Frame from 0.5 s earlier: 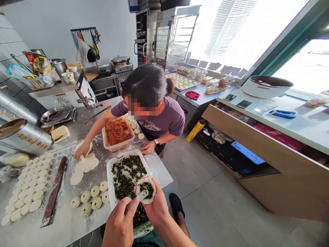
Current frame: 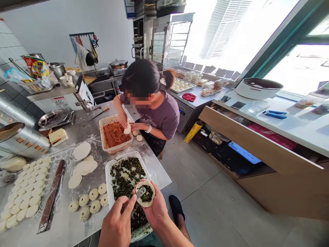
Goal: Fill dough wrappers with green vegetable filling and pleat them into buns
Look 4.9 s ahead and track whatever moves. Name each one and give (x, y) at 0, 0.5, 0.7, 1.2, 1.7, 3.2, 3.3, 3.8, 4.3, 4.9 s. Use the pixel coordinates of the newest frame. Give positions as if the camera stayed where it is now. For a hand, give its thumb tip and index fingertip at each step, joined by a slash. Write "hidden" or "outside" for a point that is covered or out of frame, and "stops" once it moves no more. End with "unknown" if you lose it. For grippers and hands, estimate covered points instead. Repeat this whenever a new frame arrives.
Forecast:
metal filling spatula: (139, 193) (137, 194) (138, 195) (138, 192) (135, 198) (128, 205) (130, 206) (134, 213) (140, 217) (136, 217)
dough wrapper with green filling (bun): (145, 193) (143, 194) (144, 190) (142, 192) (141, 197) (142, 207) (142, 207) (141, 210) stops
left hand: (128, 210)/(138, 196) (129, 210)/(136, 195) (131, 210)/(136, 194) (126, 207)/(136, 194) (125, 206)/(132, 197) (135, 199)/(139, 194) (135, 199)/(140, 193) (134, 201)/(138, 202) (135, 207)/(139, 206) (132, 205)/(139, 200)
right hand: (151, 179)/(144, 180) (149, 179)/(142, 179) (149, 178)/(144, 177) (148, 178)/(142, 177) (146, 181)/(139, 181) (139, 204)/(136, 199) (139, 204)/(136, 200) (137, 204)/(135, 203) (137, 211)/(136, 211) (139, 203)/(135, 199)

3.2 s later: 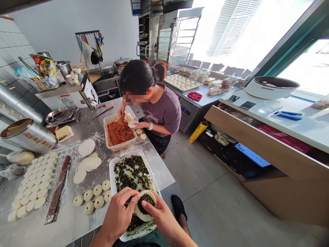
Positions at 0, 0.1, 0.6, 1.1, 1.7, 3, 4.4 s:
metal filling spatula: (132, 202) (134, 204) (137, 210) (143, 214) (140, 215) (141, 211) (143, 211)
left hand: (139, 197)/(143, 192) (139, 197)/(144, 191) (138, 199)/(142, 199) (139, 204)/(143, 203) (136, 202)/(143, 198) (137, 199)/(143, 195) (136, 200)/(144, 192)
right hand: (143, 201)/(140, 197) (143, 202)/(140, 198) (141, 202)/(139, 201) (141, 208)/(140, 209) (143, 201)/(139, 197) (142, 196)/(139, 196) (141, 196)/(138, 197)

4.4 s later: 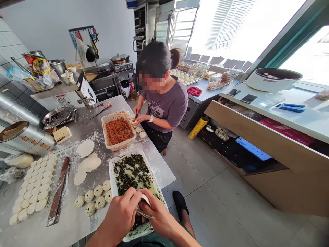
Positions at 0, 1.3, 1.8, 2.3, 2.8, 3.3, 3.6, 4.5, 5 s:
metal filling spatula: (143, 214) (146, 217) (141, 216) (144, 216) (144, 219) (142, 220) (141, 220) (139, 228) (139, 234)
left hand: (136, 203)/(143, 194) (137, 204)/(144, 194) (137, 203)/(142, 199) (137, 206)/(145, 193) (135, 206)/(143, 198) (135, 208)/(142, 199) (134, 208)/(143, 198) (127, 212)/(140, 201) (125, 215)/(140, 204)
right hand: (140, 199)/(137, 199) (141, 203)/(138, 200) (142, 195)/(137, 198) (145, 185)/(138, 200) (144, 185)/(138, 199) (144, 186)/(135, 199) (144, 186)/(136, 199) (142, 186)/(134, 200) (141, 185)/(134, 201)

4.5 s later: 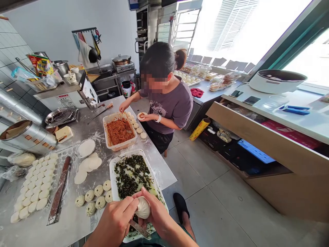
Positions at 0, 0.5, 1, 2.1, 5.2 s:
metal filling spatula: (139, 228) (139, 234) (136, 236) (126, 234) hidden
dough wrapper with green filling (bun): (142, 207) (143, 209) (142, 209) (136, 206) hidden
left hand: (127, 212)/(140, 202) (126, 215)/(140, 204) (126, 215)/(138, 209) (121, 218)/(132, 206) (95, 157)/(92, 155)
right hand: (143, 186)/(134, 200) (142, 185)/(134, 202) (141, 186)/(134, 202) (133, 185)/(127, 203) unknown

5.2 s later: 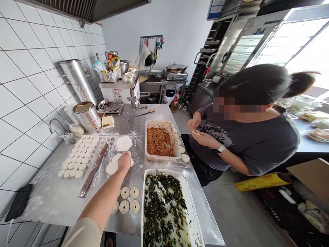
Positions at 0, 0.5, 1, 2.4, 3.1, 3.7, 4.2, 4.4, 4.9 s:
metal filling spatula: hidden hidden (126, 190) (165, 219) hidden hidden hidden hidden outside
round dough wrapper: (112, 168) (113, 168) (142, 202) outside outside outside outside outside outside
left hand: (132, 158)/(128, 155) (115, 164)/(112, 162) (137, 194)/(137, 192) (165, 229)/(166, 221) (157, 212)/(159, 212) outside outside outside outside

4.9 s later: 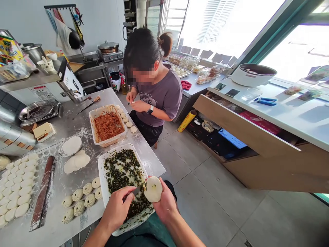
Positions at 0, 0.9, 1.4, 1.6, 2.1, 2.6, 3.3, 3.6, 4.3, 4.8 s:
metal filling spatula: (134, 192) hidden hidden hidden hidden (141, 199) (135, 197) (133, 198) (129, 199) (137, 187)
round dough wrapper: (153, 189) (164, 188) (160, 202) (161, 202) (161, 202) (163, 202) (166, 202) (165, 204) (159, 194) (141, 184)
left hand: (133, 194)/(138, 188) (119, 184)/(123, 179) (121, 160)/(118, 156) (128, 160)/(126, 155) (128, 184)/(134, 182) (129, 198)/(136, 197) (127, 203)/(134, 200) (135, 208)/(142, 207) (130, 196)/(132, 190) (128, 201)/(137, 188)
right hand: (159, 176)/(151, 175) (167, 178)/(159, 176) (162, 189)/(155, 189) (163, 189)/(155, 189) (163, 190)/(156, 188) (164, 192)/(159, 188) (168, 192)/(163, 187) (167, 194)/(163, 190) (163, 181)/(157, 181) (147, 173)/(143, 172)

